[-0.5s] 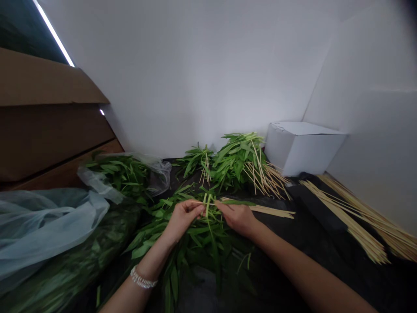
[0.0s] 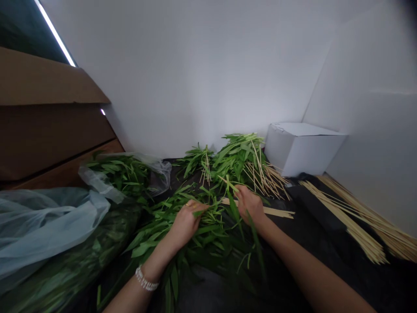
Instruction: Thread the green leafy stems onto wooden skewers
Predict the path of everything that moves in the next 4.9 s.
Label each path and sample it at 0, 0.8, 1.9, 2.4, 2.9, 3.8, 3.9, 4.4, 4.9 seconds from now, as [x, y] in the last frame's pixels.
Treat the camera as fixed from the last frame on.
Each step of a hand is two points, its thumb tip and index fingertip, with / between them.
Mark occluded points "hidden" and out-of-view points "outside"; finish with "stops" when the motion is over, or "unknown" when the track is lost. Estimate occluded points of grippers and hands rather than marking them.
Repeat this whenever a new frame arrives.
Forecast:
wooden skewer with leafy stems: [233, 187] [230, 187] [217, 200] [217, 200] [216, 200] [215, 203] [215, 203] [231, 185] [229, 184]
green leafy stem: [199, 217] [188, 208] [193, 206] [193, 206] [194, 206] [198, 206] [199, 206] [218, 191] [216, 191]
left hand: [204, 212]/[213, 207] [195, 199]/[195, 199] [196, 197]/[196, 193] [196, 197]/[196, 193] [197, 198]/[197, 194] [202, 202]/[202, 200] [203, 202]/[203, 201] [199, 201]/[201, 199] [205, 223]/[206, 224]
right hand: [238, 193]/[232, 189] [235, 196]/[229, 192] [228, 206]/[217, 198] [227, 206]/[218, 199] [227, 207]/[218, 200] [225, 209]/[216, 202] [224, 209]/[216, 202] [236, 195]/[230, 192] [235, 194]/[231, 191]

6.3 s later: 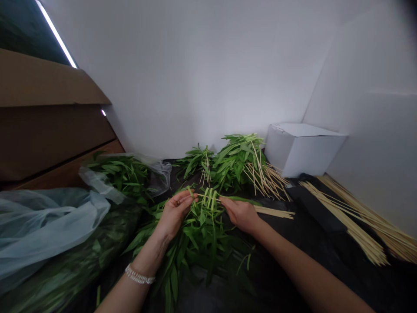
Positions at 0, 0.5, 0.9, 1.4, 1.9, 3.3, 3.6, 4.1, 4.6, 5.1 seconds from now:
left hand: [195, 199]/[193, 192] [195, 199]/[193, 194] [196, 200]/[194, 195] [196, 200]/[194, 195] [198, 201]/[195, 198] [196, 200]/[192, 196] [196, 201]/[192, 197] [197, 201]/[193, 194] [199, 204]/[196, 195] [200, 203]/[199, 202]

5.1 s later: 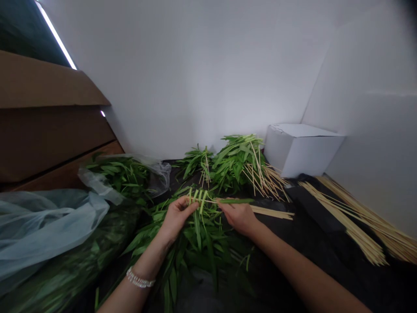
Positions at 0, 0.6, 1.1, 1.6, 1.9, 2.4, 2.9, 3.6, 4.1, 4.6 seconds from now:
wooden skewer with leafy stems: [207, 201] [215, 163] [212, 168] [213, 163] [205, 156] [203, 167] stops
wooden skewer: hidden hidden hidden hidden hidden hidden [246, 208] [245, 207] [223, 204] [222, 208]
green leafy stem: hidden hidden hidden hidden hidden hidden [183, 223] [184, 195] [197, 208] [199, 210]
left hand: [199, 204]/[198, 203] [188, 195]/[187, 185] [173, 189]/[177, 186] [222, 193]/[223, 191] [215, 170]/[216, 173] [203, 171]/[203, 171] [184, 220]/[187, 219] [188, 193]/[188, 188] [199, 202]/[202, 202] [200, 204]/[202, 205]
right hand: [224, 207]/[216, 201] [232, 193]/[228, 195] [231, 194]/[228, 196] [228, 197]/[223, 199] [225, 200]/[220, 198] [231, 196]/[229, 196] [237, 203]/[236, 206] [234, 195]/[229, 194] [226, 206]/[215, 200] [224, 209]/[213, 203]

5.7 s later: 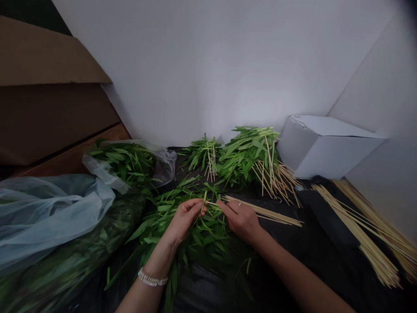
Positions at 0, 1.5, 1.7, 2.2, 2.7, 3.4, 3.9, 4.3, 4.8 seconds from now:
wooden skewer: [228, 209] [231, 213] [231, 203] [234, 195] [232, 197] [228, 206] [228, 206] [231, 209] [230, 199]
green leafy stem: [203, 209] [212, 211] [219, 206] [229, 202] [227, 202] [217, 209] [217, 209] [217, 209] [222, 202]
green leafy stem: hidden hidden hidden [206, 225] [198, 208] [198, 211] [198, 211] [199, 212] [217, 204]
left hand: [206, 204]/[207, 203] [214, 210]/[213, 209] [199, 199]/[202, 198] [207, 228]/[211, 224] [195, 198]/[195, 193] [197, 198]/[198, 197] [198, 199]/[198, 197] [199, 199]/[198, 197] [205, 209]/[211, 201]
right hand: [228, 210]/[218, 202] [225, 213]/[218, 208] [231, 206]/[224, 202] [238, 198]/[233, 197] [235, 202]/[230, 198] [230, 209]/[221, 202] [230, 209]/[220, 202] [229, 209]/[220, 203] [232, 203]/[227, 197]

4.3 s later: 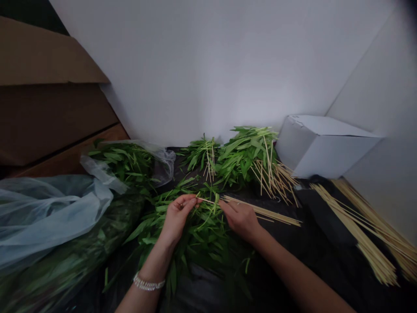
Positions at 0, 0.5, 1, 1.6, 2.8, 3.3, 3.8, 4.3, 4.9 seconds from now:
wooden skewer: [229, 209] [228, 199] [228, 199] [228, 207] [229, 208] [230, 209] [230, 211] [229, 213] [248, 197]
green leafy stem: [215, 209] [220, 202] [220, 202] [216, 208] [216, 209] [216, 209] [216, 210] [216, 210] [242, 201]
green leafy stem: [197, 211] [216, 204] [216, 204] hidden hidden hidden hidden hidden hidden
green leafy stem: hidden [203, 212] [197, 209] [196, 210] [197, 211] [197, 211] [198, 212] [209, 213] [237, 201]
left hand: [197, 199]/[197, 197] [204, 209]/[210, 201] [198, 201]/[198, 197] [195, 198]/[198, 195] [198, 201]/[198, 197] [199, 201]/[198, 198] [200, 203]/[197, 201] [208, 208]/[205, 208] [200, 202]/[203, 197]
right hand: [227, 209]/[219, 202] [231, 202]/[225, 196] [230, 203]/[224, 197] [227, 209]/[219, 202] [227, 209]/[219, 203] [226, 210]/[218, 204] [226, 211]/[217, 205] [224, 213]/[215, 207] [243, 200]/[236, 196]

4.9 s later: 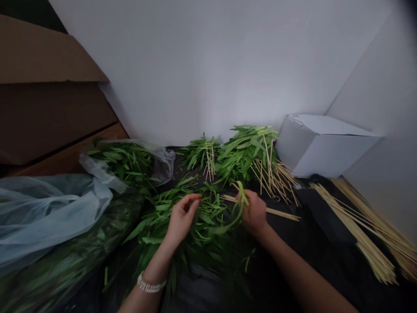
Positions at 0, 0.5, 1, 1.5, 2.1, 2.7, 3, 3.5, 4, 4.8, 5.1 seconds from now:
wooden skewer: [248, 197] [233, 200] [229, 204] [230, 208] [231, 208] [231, 209] [231, 208] [230, 211] [245, 197] [243, 199] [239, 200]
green leafy stem: [242, 200] [229, 205] [221, 206] [215, 208] [215, 208] [216, 209] [215, 209] [216, 210] [239, 202] [237, 204] [233, 205]
green leafy stem: [237, 200] [223, 205] hidden hidden hidden hidden hidden hidden hidden hidden hidden
green leafy stem: hidden [207, 214] [197, 209] [196, 210] [195, 209] [197, 210] [198, 211] [210, 214] [225, 209] [222, 211] [219, 213]
left hand: [200, 201]/[203, 197] [207, 213]/[215, 205] [199, 200]/[200, 198] [198, 199]/[199, 195] [197, 199]/[200, 196] [200, 200]/[198, 200] [201, 201]/[200, 202] [210, 206]/[208, 205] [203, 204]/[207, 202] [198, 216]/[203, 208] [198, 209]/[203, 206]
right hand: [242, 199]/[236, 195] [235, 203]/[227, 199] [230, 206]/[223, 201] [226, 209]/[217, 201] [228, 208]/[218, 201] [227, 208]/[217, 202] [227, 209]/[217, 203] [223, 211]/[215, 205] [245, 200]/[238, 194] [244, 202]/[237, 198] [240, 204]/[232, 199]

